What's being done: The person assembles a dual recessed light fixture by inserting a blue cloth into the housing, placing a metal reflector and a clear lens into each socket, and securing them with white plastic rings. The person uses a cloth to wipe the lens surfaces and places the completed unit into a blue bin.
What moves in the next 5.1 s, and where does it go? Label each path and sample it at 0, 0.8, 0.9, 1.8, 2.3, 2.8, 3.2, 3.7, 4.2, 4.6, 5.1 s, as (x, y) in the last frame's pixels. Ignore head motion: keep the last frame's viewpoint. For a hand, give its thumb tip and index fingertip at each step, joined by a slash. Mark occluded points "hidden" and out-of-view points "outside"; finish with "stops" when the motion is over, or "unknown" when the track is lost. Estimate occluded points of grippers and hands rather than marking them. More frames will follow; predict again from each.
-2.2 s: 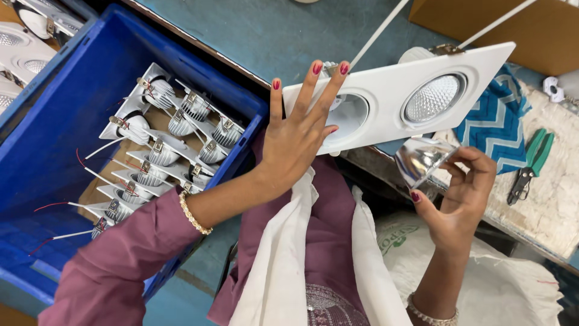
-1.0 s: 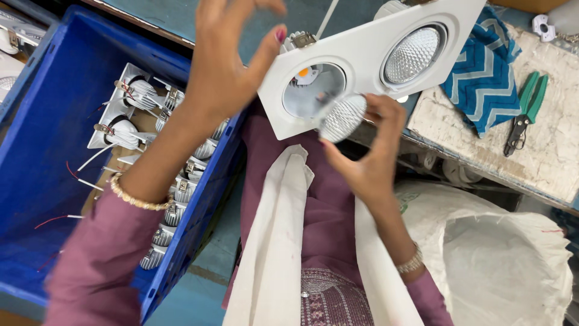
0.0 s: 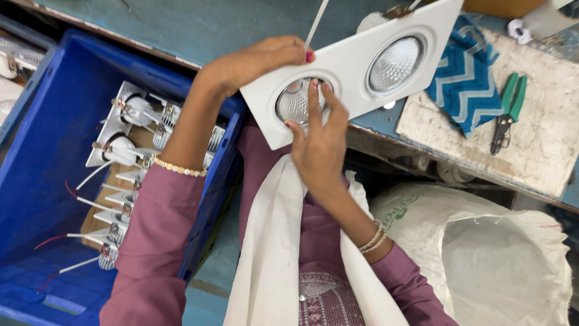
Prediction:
white dual-socket light fixture: (351, 80) (344, 81) (344, 81) (344, 81) (344, 81) (344, 81) (344, 62) (327, 33) (344, 41) (362, 42) (368, 41)
metal reflector with textured lens: (302, 102) (308, 98) (308, 98) (308, 98) (308, 98) (308, 98) (311, 79) (385, 56) (335, 84) (354, 83) (360, 83)
metal reflector with textured lens: (394, 64) (396, 62) (396, 62) (396, 62) (396, 62) (396, 62) (402, 39) outside outside outside outside
white plastic ring: hidden hidden hidden outside outside (526, 23) (463, 99) (464, 101) (503, 99) (407, 92) (361, 83)
left hand: (306, 55)/(312, 63) (227, 97)/(230, 84) (230, 124)/(240, 118) (339, 147)/(345, 142) (353, 124)/(361, 122) (359, 129)/(357, 110) (352, 94)/(350, 81) (306, 47)/(307, 43) outside/(321, 5) (371, 18)/(337, 25) (355, 41)/(317, 67)
right hand: (287, 121)/(312, 82) (445, 39)/(454, 29) outside outside outside (567, 27)/(553, 16) (476, 112)/(493, 92) (445, 124)/(464, 74) (474, 123)/(517, 60) (397, 119)/(411, 58) (358, 95)/(371, 57)

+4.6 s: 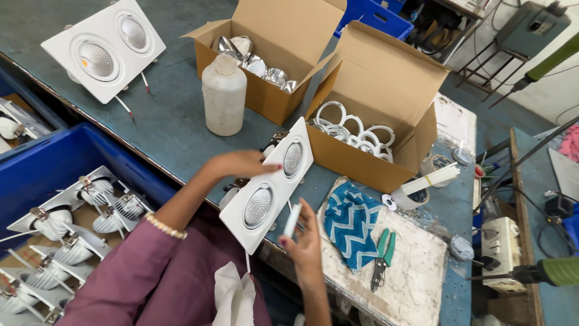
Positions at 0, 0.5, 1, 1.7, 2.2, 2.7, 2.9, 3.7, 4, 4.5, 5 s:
metal reflector with textured lens: (293, 158) (293, 159) (291, 158) (291, 158) (292, 157) (291, 152) (285, 148) (291, 159) stops
white plastic ring: (292, 222) (261, 207) (261, 206) (262, 207) (263, 206) (263, 201) (258, 197) (264, 209) stops
green-handled wire stripper: (383, 259) (383, 259) (383, 259) (383, 259) (383, 259) (383, 259) (383, 259) (388, 263) (406, 262) (322, 233) (287, 237)
left hand: (280, 170)/(265, 169) (264, 180)/(244, 192) (258, 181)/(254, 188) (248, 158)/(258, 179) (248, 181)/(256, 169) (248, 184)/(253, 181) (251, 183)/(253, 186) (234, 180)/(238, 191) (237, 177)/(243, 186) stops
right hand: (279, 239)/(300, 200) (252, 214)/(275, 193) (249, 209)/(276, 191) (255, 220)/(276, 191) (253, 217)/(277, 191) (246, 208)/(275, 184) (243, 207)/(275, 182) (383, 275)/(398, 273) (411, 261)/(404, 259) (312, 249)/(321, 236) (285, 255)/(276, 253)

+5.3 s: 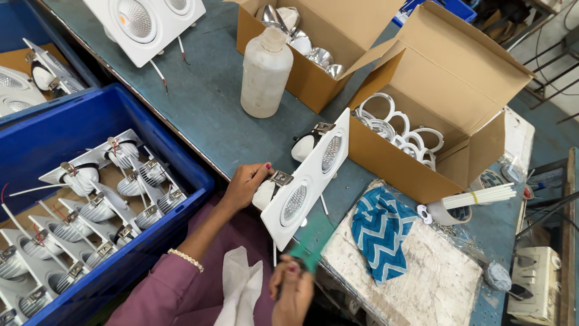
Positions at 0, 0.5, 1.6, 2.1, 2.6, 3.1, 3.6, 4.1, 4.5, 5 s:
white plastic ring: hidden hidden hidden hidden (449, 145) (431, 143) (372, 232) (374, 229) (423, 216) (355, 166)
green-handled wire stripper: (304, 252) (299, 244) (421, 276) (423, 278) stops
left hand: (269, 166)/(270, 175) (268, 165)/(272, 175) (330, 125)/(316, 134) (327, 133)/(309, 140) (327, 134)/(310, 138) (328, 134)/(308, 138) (328, 134)/(311, 138) stops
right hand: (295, 265)/(284, 255) (293, 256)/(280, 253) (412, 285)/(442, 288) (420, 137)/(429, 140) (459, 125)/(455, 137) (474, 128)/(472, 120) (357, 198)/(357, 193) (369, 255)/(372, 211) (403, 229)/(434, 193) (359, 165)/(363, 151)

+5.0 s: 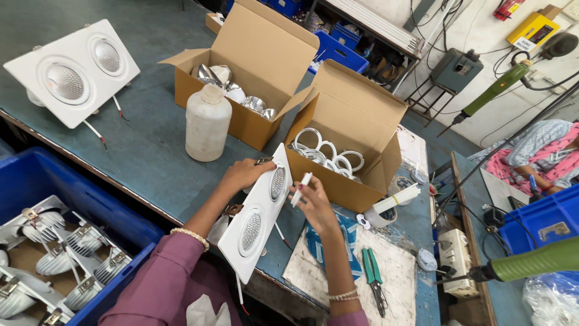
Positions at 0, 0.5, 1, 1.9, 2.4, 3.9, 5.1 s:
white dual-socket light fixture: (262, 208) (262, 207) (259, 208) (248, 210) stops
metal reflector with textured lens: (251, 232) (248, 231) (245, 233) (230, 237) stops
metal reflector with textured lens: (278, 183) (277, 184) (276, 184) (269, 186) stops
white plastic ring: (251, 232) (248, 231) (245, 233) (230, 237) stops
white plastic ring: (301, 189) (286, 182) (301, 186) (276, 185) (274, 186) (273, 186) (291, 187)
left hand: (274, 166)/(260, 170) (272, 166)/(261, 171) (270, 166)/(261, 170) (259, 168)/(251, 174) (256, 169)/(247, 178) (258, 169)/(249, 177) (258, 167)/(250, 174)
right hand: (304, 187)/(305, 176) (287, 178)/(284, 171) (297, 185)/(298, 173) (267, 199)/(279, 172) (264, 197)/(280, 172) (263, 199)/(278, 173) (282, 199)/(297, 173)

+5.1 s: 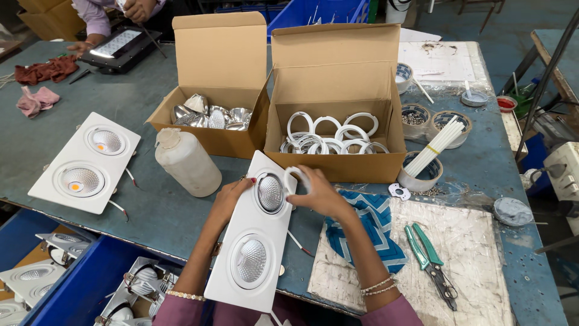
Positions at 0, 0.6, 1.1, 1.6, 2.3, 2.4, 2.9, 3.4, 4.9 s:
white plastic ring: (297, 184) (275, 192) (274, 191) (275, 191) (277, 190) (278, 190) (275, 190) stops
left hand: (249, 180)/(252, 188) (249, 181)/(251, 191) (249, 181)/(252, 191) (254, 186)/(250, 181) (264, 194)/(252, 173) (263, 194)/(252, 173) (262, 194)/(250, 173) (262, 194)/(250, 173) (238, 161)/(262, 172)
right hand: (287, 202)/(300, 165) (266, 213)/(280, 171) (265, 214)/(280, 171) (265, 215)/(281, 171) (269, 213)/(281, 169) (269, 210)/(281, 170) (265, 214)/(278, 170) (268, 220)/(273, 168) (268, 208)/(270, 170)

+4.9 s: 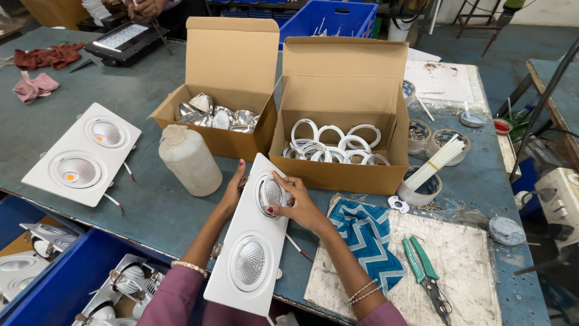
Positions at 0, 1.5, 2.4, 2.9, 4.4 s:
metal reflector with textured lens: (271, 195) (272, 197) (285, 182) (276, 184) (288, 190)
left hand: (240, 163)/(263, 176) (251, 181)/(257, 174) (284, 185)/(268, 156) (287, 196)/(284, 167) (301, 215)/(299, 169)
right hand: (269, 213)/(272, 174) (285, 202)/(286, 176) (281, 203)/(292, 165) (294, 190)/(289, 172) (301, 183)/(297, 170)

